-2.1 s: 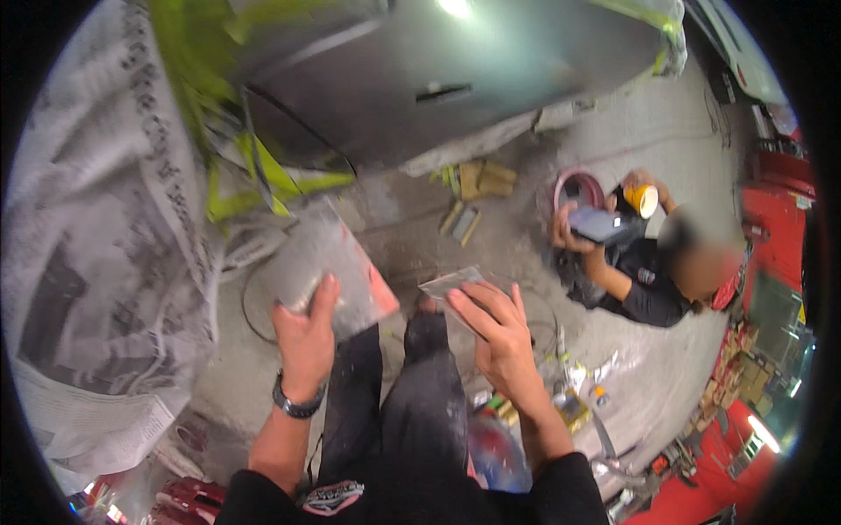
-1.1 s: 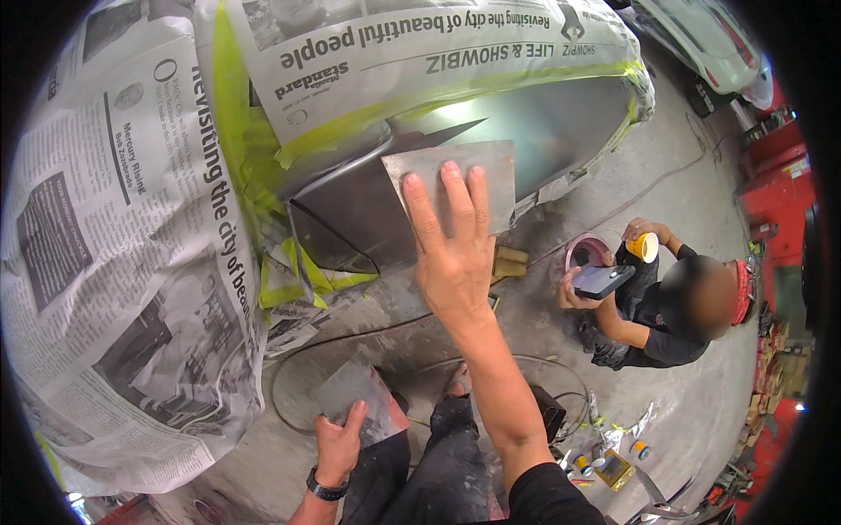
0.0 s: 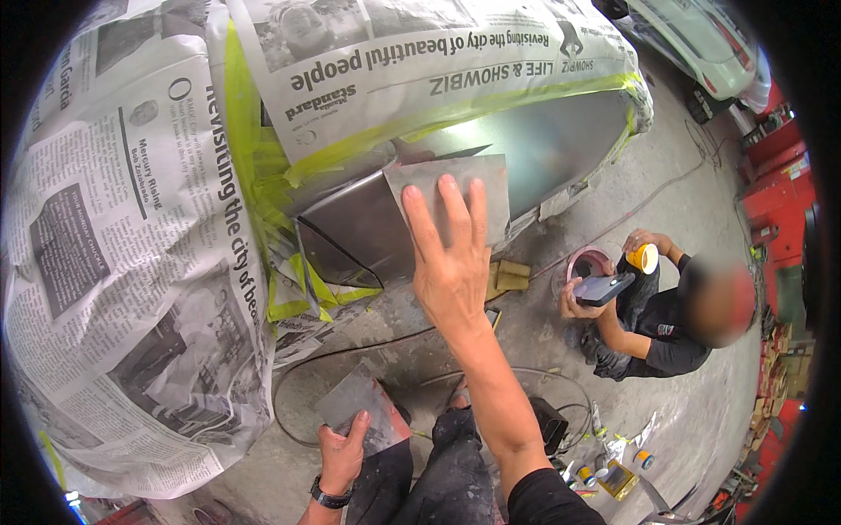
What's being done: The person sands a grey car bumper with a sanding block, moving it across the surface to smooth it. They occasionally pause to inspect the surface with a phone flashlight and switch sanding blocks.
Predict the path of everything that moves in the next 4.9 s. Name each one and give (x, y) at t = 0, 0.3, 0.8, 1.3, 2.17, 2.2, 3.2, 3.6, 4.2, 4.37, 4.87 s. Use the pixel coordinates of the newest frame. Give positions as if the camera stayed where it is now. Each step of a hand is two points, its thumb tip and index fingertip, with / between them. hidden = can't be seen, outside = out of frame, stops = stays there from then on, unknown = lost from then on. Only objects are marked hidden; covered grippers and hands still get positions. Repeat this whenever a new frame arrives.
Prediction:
plain metal putty spreader: (449, 201) (443, 203) (443, 204) (434, 205) (424, 215) (425, 215) (453, 205) (457, 227) (451, 220) (444, 227) (413, 266)
right hand: (427, 232)/(412, 195) (426, 242)/(403, 201) (426, 238)/(404, 198) (413, 241)/(395, 207) (403, 248)/(380, 215) (403, 248)/(380, 215) (418, 234)/(419, 193) (413, 255)/(416, 206) (407, 249)/(417, 191) (399, 252)/(410, 197) (376, 301)/(379, 244)

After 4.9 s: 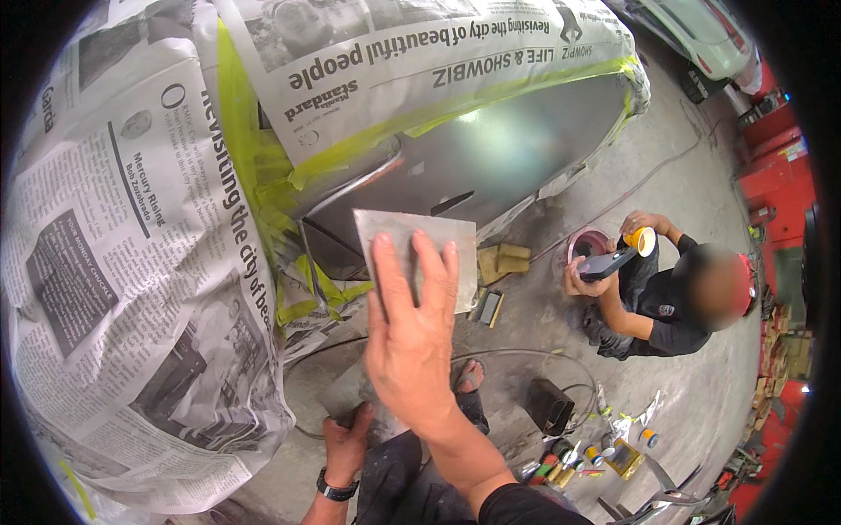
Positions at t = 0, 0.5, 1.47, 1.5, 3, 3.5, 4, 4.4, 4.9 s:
plain metal putty spreader: (418, 260) (470, 327) (436, 438) (436, 438) (433, 395) (442, 391) (453, 391) (447, 396) (458, 395)
metal spreader with red putty: (359, 400) (361, 421) (403, 449) (405, 449) (433, 423) (442, 418) (453, 418) (449, 423) (460, 420)
dark blue smartphone: (606, 264) (606, 264) (606, 264) (606, 264) (625, 212) (651, 179) (611, 197) (583, 219) (592, 200)
left hand: (368, 406)/(369, 407) (369, 424)/(367, 433) (409, 446)/(404, 447) (411, 446)/(406, 447) (435, 414)/(429, 417) (444, 410)/(437, 416) (456, 406)/(446, 412) (451, 412)/(442, 420) (459, 406)/(456, 421)
right hand: (382, 298)/(383, 240) (472, 346)/(471, 322) (449, 435)/(440, 431) (451, 434)/(440, 431) (579, 227)/(624, 203) (625, 175)/(629, 178) (594, 191)/(588, 197) (571, 210)/(563, 212) (585, 185)/(575, 192)

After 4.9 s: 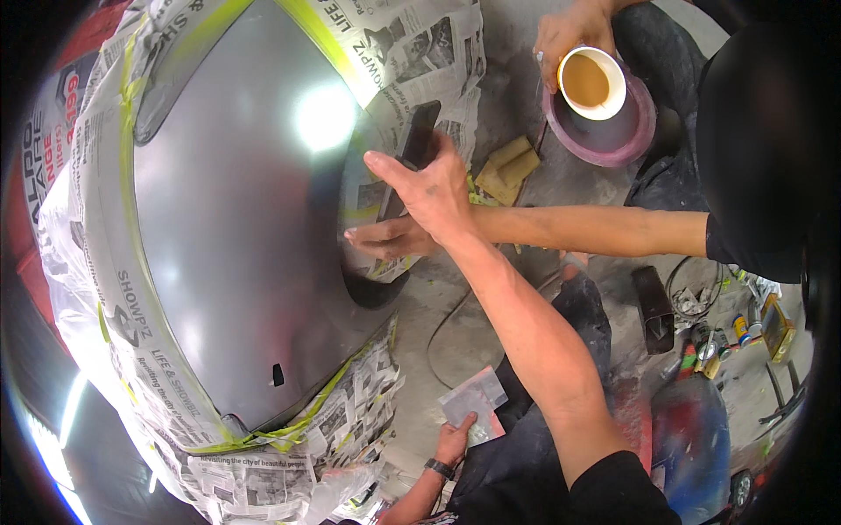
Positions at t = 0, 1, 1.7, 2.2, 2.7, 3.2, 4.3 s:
plain metal putty spreader: (474, 396) (480, 390) (483, 392) (474, 392) (479, 390) (487, 391) (441, 436)
metal spreader with red putty: (477, 423) (484, 417) (488, 419) (481, 420) (484, 418) (493, 417) (463, 440)
dark blue smartphone: (410, 160) (391, 185) (393, 214) (380, 212) (428, 140) (473, 174) (529, 308)
left hand: (474, 410)/(473, 424) (480, 409)/(483, 413) (482, 410)/(485, 412) (476, 408)/(479, 416) (478, 406)/(482, 410) (489, 409)/(491, 407) (450, 446)/(467, 439)
right hand: (376, 156)/(408, 138) (350, 173)/(381, 148) (349, 230)/(378, 130) (350, 210)/(331, 155) (362, 154)/(424, 74) (383, 189)/(435, 115) (449, 482)/(435, 457)

